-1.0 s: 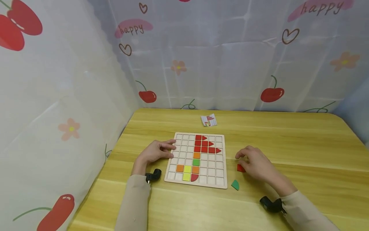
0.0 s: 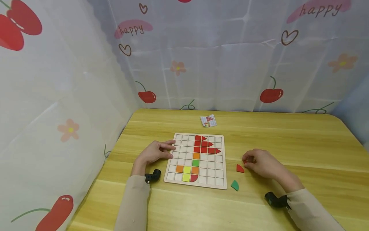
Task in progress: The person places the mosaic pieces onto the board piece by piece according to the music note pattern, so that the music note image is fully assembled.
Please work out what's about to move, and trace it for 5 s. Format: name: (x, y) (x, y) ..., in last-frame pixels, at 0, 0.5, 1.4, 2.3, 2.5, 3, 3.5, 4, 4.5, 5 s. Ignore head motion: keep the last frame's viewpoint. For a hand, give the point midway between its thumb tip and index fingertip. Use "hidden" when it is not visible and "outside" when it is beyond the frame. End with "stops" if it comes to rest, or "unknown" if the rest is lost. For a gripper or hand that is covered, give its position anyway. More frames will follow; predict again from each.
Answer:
red quarter-circle mosaic piece: (246, 163) (247, 165) (243, 165) (243, 167) (243, 167) (245, 167) (247, 173) (248, 173) (241, 167) (224, 160)
right hand: (245, 164) (249, 165) (246, 167) (246, 169) (243, 168) (243, 168) (246, 170) (248, 172) (243, 166) (226, 161)

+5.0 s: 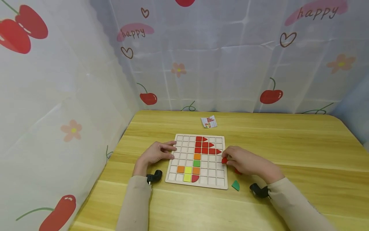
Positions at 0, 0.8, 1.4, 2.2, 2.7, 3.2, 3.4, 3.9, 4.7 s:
red quarter-circle mosaic piece: (224, 160) (192, 157) (182, 162) stops
red quarter-circle mosaic piece: (237, 171) (237, 171) (237, 171) (237, 171) (237, 171) (238, 171) (238, 171) (239, 171) (228, 164)
right hand: (226, 161) (194, 159) (186, 161) (191, 158) (212, 159) (230, 165) (234, 168) (238, 173) (227, 166)

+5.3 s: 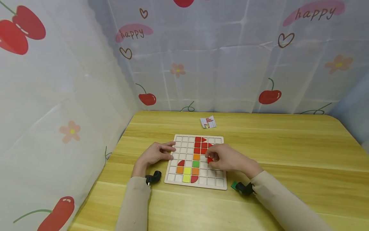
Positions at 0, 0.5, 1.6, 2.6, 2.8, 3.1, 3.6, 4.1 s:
red quarter-circle mosaic piece: (210, 160) (196, 161) (187, 163) stops
right hand: (210, 162) (196, 163) (188, 163) (210, 170) (217, 174) (229, 182) (237, 187) (236, 181)

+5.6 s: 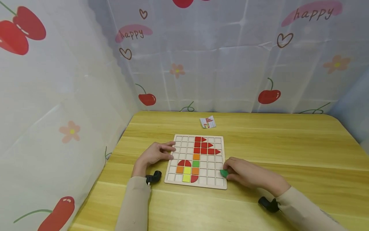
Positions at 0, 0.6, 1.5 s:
green quarter-circle mosaic piece: (224, 173) (201, 171) (180, 177)
right hand: (228, 174) (204, 172) (185, 177)

